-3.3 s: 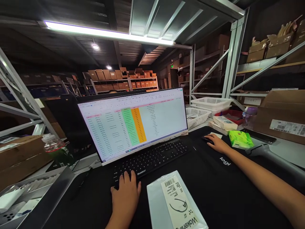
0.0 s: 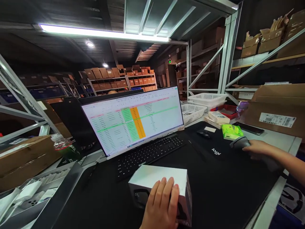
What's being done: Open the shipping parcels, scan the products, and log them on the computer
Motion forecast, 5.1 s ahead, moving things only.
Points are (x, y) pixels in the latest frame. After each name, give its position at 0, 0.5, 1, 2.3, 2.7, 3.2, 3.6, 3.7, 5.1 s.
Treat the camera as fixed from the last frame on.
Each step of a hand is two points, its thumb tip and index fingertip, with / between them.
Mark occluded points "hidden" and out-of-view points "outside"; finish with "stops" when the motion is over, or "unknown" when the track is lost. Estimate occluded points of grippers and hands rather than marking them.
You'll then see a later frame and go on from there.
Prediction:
white shrink-wrapped product box: (160, 190) (167, 190) hidden (164, 182) stops
left hand: (172, 207)/(176, 187) (184, 201)/(186, 195) unknown

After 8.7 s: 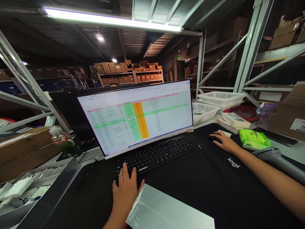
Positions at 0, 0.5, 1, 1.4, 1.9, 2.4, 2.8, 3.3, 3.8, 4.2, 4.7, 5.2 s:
left hand: (140, 179)/(133, 168) (140, 179)/(132, 167) (140, 176)/(129, 164) (141, 175)/(131, 165) stops

